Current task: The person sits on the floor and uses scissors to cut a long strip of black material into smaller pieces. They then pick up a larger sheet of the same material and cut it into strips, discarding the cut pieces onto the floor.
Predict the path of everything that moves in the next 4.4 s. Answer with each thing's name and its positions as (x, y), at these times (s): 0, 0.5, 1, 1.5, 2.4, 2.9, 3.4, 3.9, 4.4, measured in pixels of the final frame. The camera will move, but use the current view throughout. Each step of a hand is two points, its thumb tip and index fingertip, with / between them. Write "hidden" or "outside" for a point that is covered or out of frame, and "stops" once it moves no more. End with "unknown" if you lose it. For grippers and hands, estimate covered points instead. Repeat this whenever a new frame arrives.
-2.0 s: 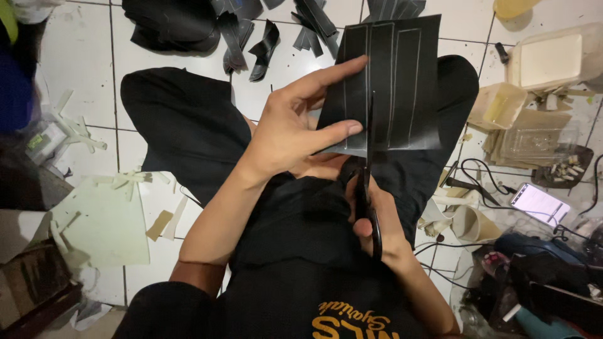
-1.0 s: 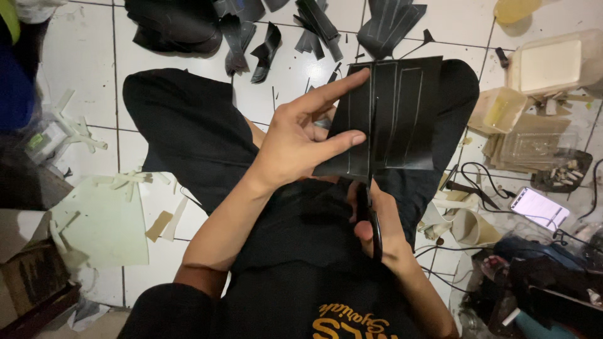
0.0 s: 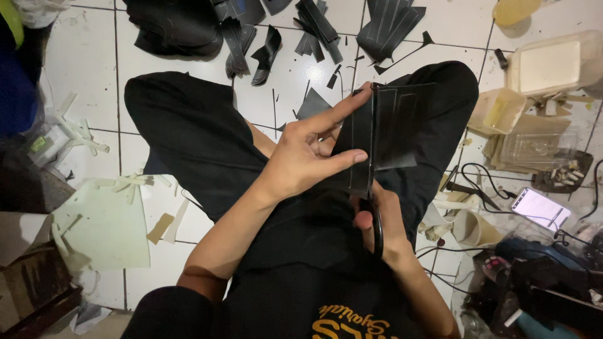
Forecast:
large black scissors: (373, 171) (375, 169) (360, 181) (360, 183) (412, 120) (355, 176) stops
black sheet with white outlines: (388, 132) (340, 95) stops
black strip with flared edge: hidden (332, 142) (299, 153) (300, 154) (352, 122) (326, 65) (335, 73) (337, 73) (343, 88)
left hand: (365, 157)/(365, 94) (347, 120)/(352, 94) (330, 131)/(336, 130) (331, 132)/(337, 131) (345, 160)/(332, 135) (330, 124)/(340, 80) (338, 133)/(349, 89) (340, 130)/(351, 87) (343, 133)/(349, 81)
right hand: (367, 223)/(349, 202) (364, 214)/(358, 205) (372, 237)/(359, 211) (364, 233)/(368, 220) (353, 151)/(371, 147) (352, 212)/(336, 190) (356, 221)/(340, 205) (357, 222)/(350, 214) (358, 223)/(346, 214)

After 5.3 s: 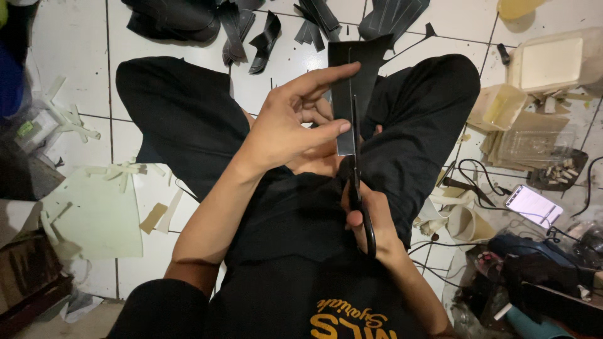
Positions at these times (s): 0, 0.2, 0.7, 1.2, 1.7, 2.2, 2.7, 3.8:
black strip with flared edge: (349, 96) (347, 97) (348, 112) (350, 119) (350, 120) (354, 132) (355, 133) (300, 126)
left hand: (349, 125)/(354, 68) (348, 122)/(351, 62) (348, 125)/(353, 67) (350, 127)/(355, 66) (350, 128)/(352, 65) (357, 140)/(360, 78) (356, 141)/(361, 81) (325, 115)/(328, 132)
right hand: (359, 220)/(349, 213) (356, 219)/(349, 211) (357, 219)/(348, 213) (358, 222)/(346, 210) (357, 220)/(348, 211) (358, 214)/(345, 202) (353, 208)/(349, 203) (353, 222)/(344, 198)

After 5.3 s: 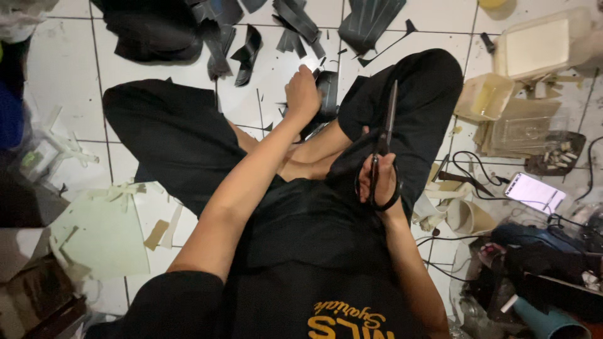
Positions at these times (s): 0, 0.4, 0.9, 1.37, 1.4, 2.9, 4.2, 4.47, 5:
large black scissors: (385, 146) (395, 149) (414, 138) (404, 136) (401, 136) (351, 172) stops
black sheet with white outlines: (325, 94) (288, 53) (360, 136) (344, 120) (342, 116) (351, 71) (348, 75) (350, 85) (348, 91)
left hand: (321, 92)/(307, 74) (273, 57)/(262, 46) (345, 112)/(343, 106) (331, 154)/(336, 135) (329, 151)/(334, 131) (337, 121)/(338, 84) (332, 124)/(331, 79) (334, 126)/(333, 79) (332, 123)/(327, 74)
right hand: (395, 155)/(364, 174) (385, 153)/(361, 169) (365, 153)/(386, 149) (355, 150)/(378, 151) (365, 154)/(376, 151) (352, 218)/(342, 208) (346, 220)/(346, 213) (349, 223)/(341, 210) (345, 219)/(346, 214)

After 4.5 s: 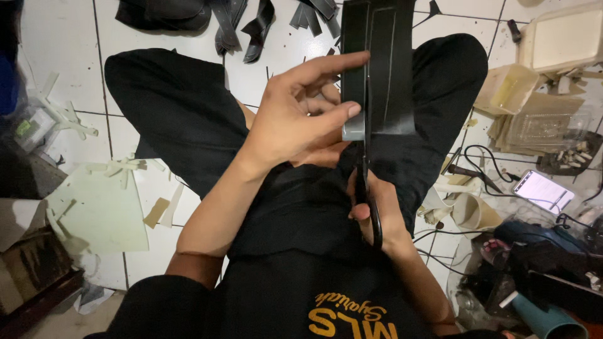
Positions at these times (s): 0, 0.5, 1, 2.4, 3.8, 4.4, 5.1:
large black scissors: (367, 160) (367, 163) (370, 165) (371, 157) (358, 165) (412, 115) (404, 121)
black sheet with white outlines: (378, 66) (374, 73) (380, 94) hidden (344, 76) stops
narrow black strip: hidden hidden hidden (360, 123) (308, 126) (310, 100) (315, 59)
left hand: (359, 109)/(362, 58) (356, 106)/(356, 52) (362, 114)/(364, 61) (364, 125)/(363, 69) (331, 115)/(335, 112) (337, 124)/(339, 119) (339, 117)/(337, 86)
right hand: (366, 213)/(353, 199) (360, 209)/(357, 204) (365, 210)/(354, 198) (356, 192)/(353, 191) (357, 211)/(365, 201) (372, 139)/(368, 148) (373, 152)/(369, 140)

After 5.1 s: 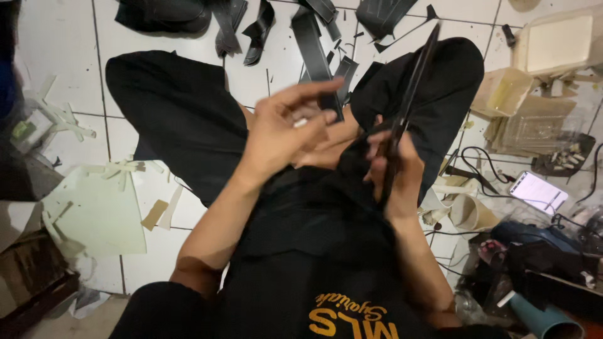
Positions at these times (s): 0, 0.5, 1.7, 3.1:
large black scissors: (402, 122) (350, 160) (355, 163) (359, 164)
narrow black strip: (316, 61) (323, 53) (333, 71) (345, 107)
left hand: (339, 118)/(337, 87) (337, 111)/(343, 60) stops
right hand: (372, 152)/(368, 141) (353, 203)/(338, 189) (360, 209)/(349, 203) (359, 206)/(347, 200)

